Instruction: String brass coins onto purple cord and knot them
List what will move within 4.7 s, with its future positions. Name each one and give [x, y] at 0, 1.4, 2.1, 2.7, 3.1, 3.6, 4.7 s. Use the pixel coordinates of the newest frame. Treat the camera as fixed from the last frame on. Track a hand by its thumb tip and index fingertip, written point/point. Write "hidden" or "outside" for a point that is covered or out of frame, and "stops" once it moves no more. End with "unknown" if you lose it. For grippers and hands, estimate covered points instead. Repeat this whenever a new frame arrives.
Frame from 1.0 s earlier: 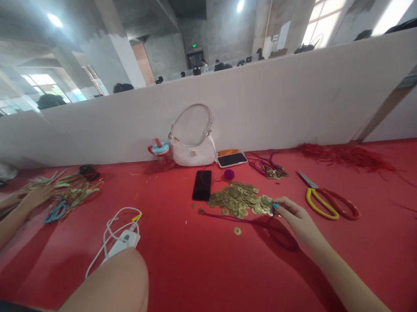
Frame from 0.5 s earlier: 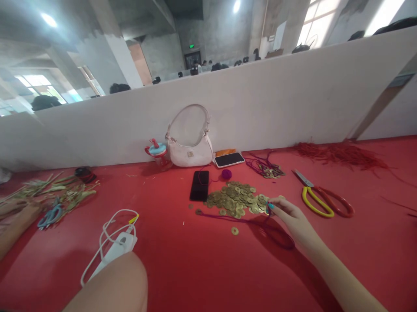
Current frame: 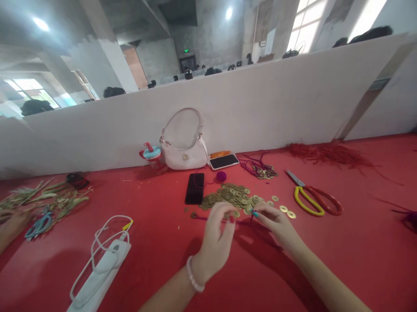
purple cord: [244, 223] [243, 223] [240, 224] [240, 225] [239, 226] [238, 225] [235, 224]
brass coin: hidden [245, 204] [239, 211] [237, 213] stops
left hand: [236, 219]/[238, 209] [232, 214]/[233, 211] [227, 216]/[234, 212] [230, 217]/[236, 215] [232, 220]/[237, 216] [231, 219]/[236, 216] [230, 217]/[235, 219]
right hand: [253, 212]/[252, 214] [249, 204]/[245, 206] [243, 208]/[241, 212] [240, 210]/[236, 215] [239, 211]/[236, 216] [238, 213]/[237, 215] [238, 217]/[241, 217]

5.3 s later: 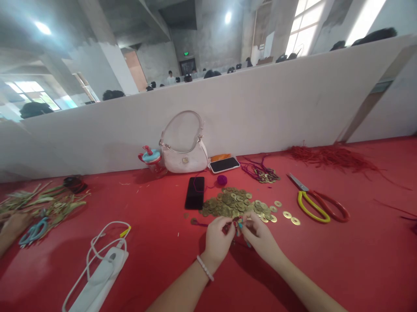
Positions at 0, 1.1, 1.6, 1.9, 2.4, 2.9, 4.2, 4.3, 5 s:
purple cord: [237, 231] [237, 230] [238, 229] [238, 228] [243, 230] [245, 230] [244, 231] stops
brass coin: [236, 221] [236, 224] [235, 226] [234, 228] [232, 231] [236, 234] stops
brass coin: hidden hidden hidden hidden hidden [251, 215] [245, 220] [244, 220] [237, 220]
left hand: [233, 224]/[237, 225] [232, 224]/[238, 221] [235, 225]/[240, 223] [231, 224]/[236, 222] [220, 215]/[218, 214] [228, 219]/[228, 223] [237, 223]/[237, 222] stops
right hand: [239, 225]/[243, 225] [240, 222]/[239, 222] [240, 224]/[241, 224] [244, 224]/[239, 225] [262, 209]/[259, 212] [255, 218]/[253, 216] [247, 216]/[244, 218] [246, 217]/[244, 217] [247, 223]/[240, 220]

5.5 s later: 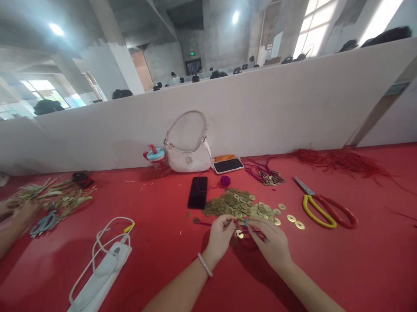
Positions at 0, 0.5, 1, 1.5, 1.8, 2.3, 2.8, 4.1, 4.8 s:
purple cord: [246, 231] [245, 235] [245, 236] [246, 238] [246, 237] [246, 237] [245, 236] [240, 232] [237, 228]
left hand: [240, 220]/[237, 222] [241, 222]/[239, 223] [238, 219]/[237, 221] [239, 223]/[241, 223] [238, 222]/[239, 221] [239, 222]/[241, 221] [238, 220]/[238, 219] [238, 226]/[240, 223] [232, 225]/[236, 226]
right hand: [251, 225]/[246, 225] [249, 228]/[244, 230] [247, 219]/[247, 219] [243, 222]/[243, 225] [245, 220]/[244, 223] [243, 222]/[242, 224] [245, 220]/[244, 224] [244, 222]/[242, 222] [241, 228]/[243, 223]

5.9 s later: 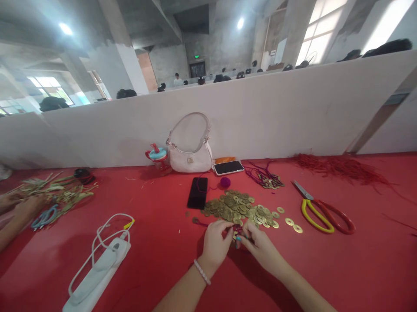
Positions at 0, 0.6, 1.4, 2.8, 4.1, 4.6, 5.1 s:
brass coin: hidden hidden hidden [245, 218] [237, 227] stops
right hand: [238, 235]/[249, 239] [238, 233]/[249, 236] [240, 227]/[243, 230] [248, 217]/[247, 213] [240, 231]/[238, 224] stops

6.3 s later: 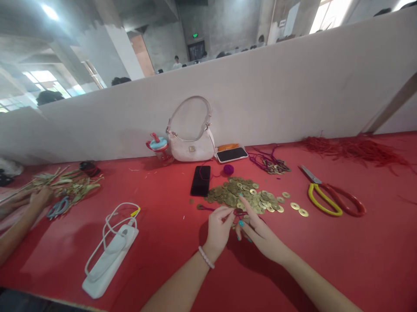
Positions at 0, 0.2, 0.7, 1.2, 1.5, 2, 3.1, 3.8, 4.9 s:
left hand: [234, 212]/[240, 214] [235, 213]/[240, 211] [234, 214]/[239, 209] [234, 214]/[241, 210] [234, 214]/[239, 209] [235, 215]/[241, 211] [235, 215]/[241, 211] [237, 217]/[242, 213] [241, 219]/[242, 217]
right hand: [242, 221]/[241, 197] [243, 218]/[241, 196] [242, 217]/[241, 196] [243, 215]/[241, 197] [243, 217]/[243, 198] [243, 215]/[241, 197] [244, 221]/[241, 198] [244, 216]/[241, 199] [242, 215]/[246, 216]

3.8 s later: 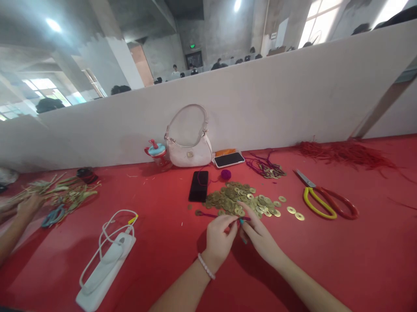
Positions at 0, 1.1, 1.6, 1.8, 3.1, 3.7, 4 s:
purple cord: [240, 219] [239, 226] [237, 223] [238, 219] [249, 229] [250, 228] [247, 225]
brass coin: hidden [238, 222] [238, 221] [247, 226] [247, 223] [246, 224] hidden
left hand: [235, 222]/[240, 218] [239, 224]/[239, 222] [234, 219]/[235, 219] [228, 212]/[229, 212] [240, 225]/[237, 207] [238, 220]/[238, 215] [233, 218]/[233, 215]
right hand: [241, 221]/[238, 204] [240, 220]/[243, 221] [242, 218]/[243, 220] [247, 213]/[244, 214] [254, 210]/[253, 210] [254, 206]/[253, 208] [254, 206]/[252, 204]

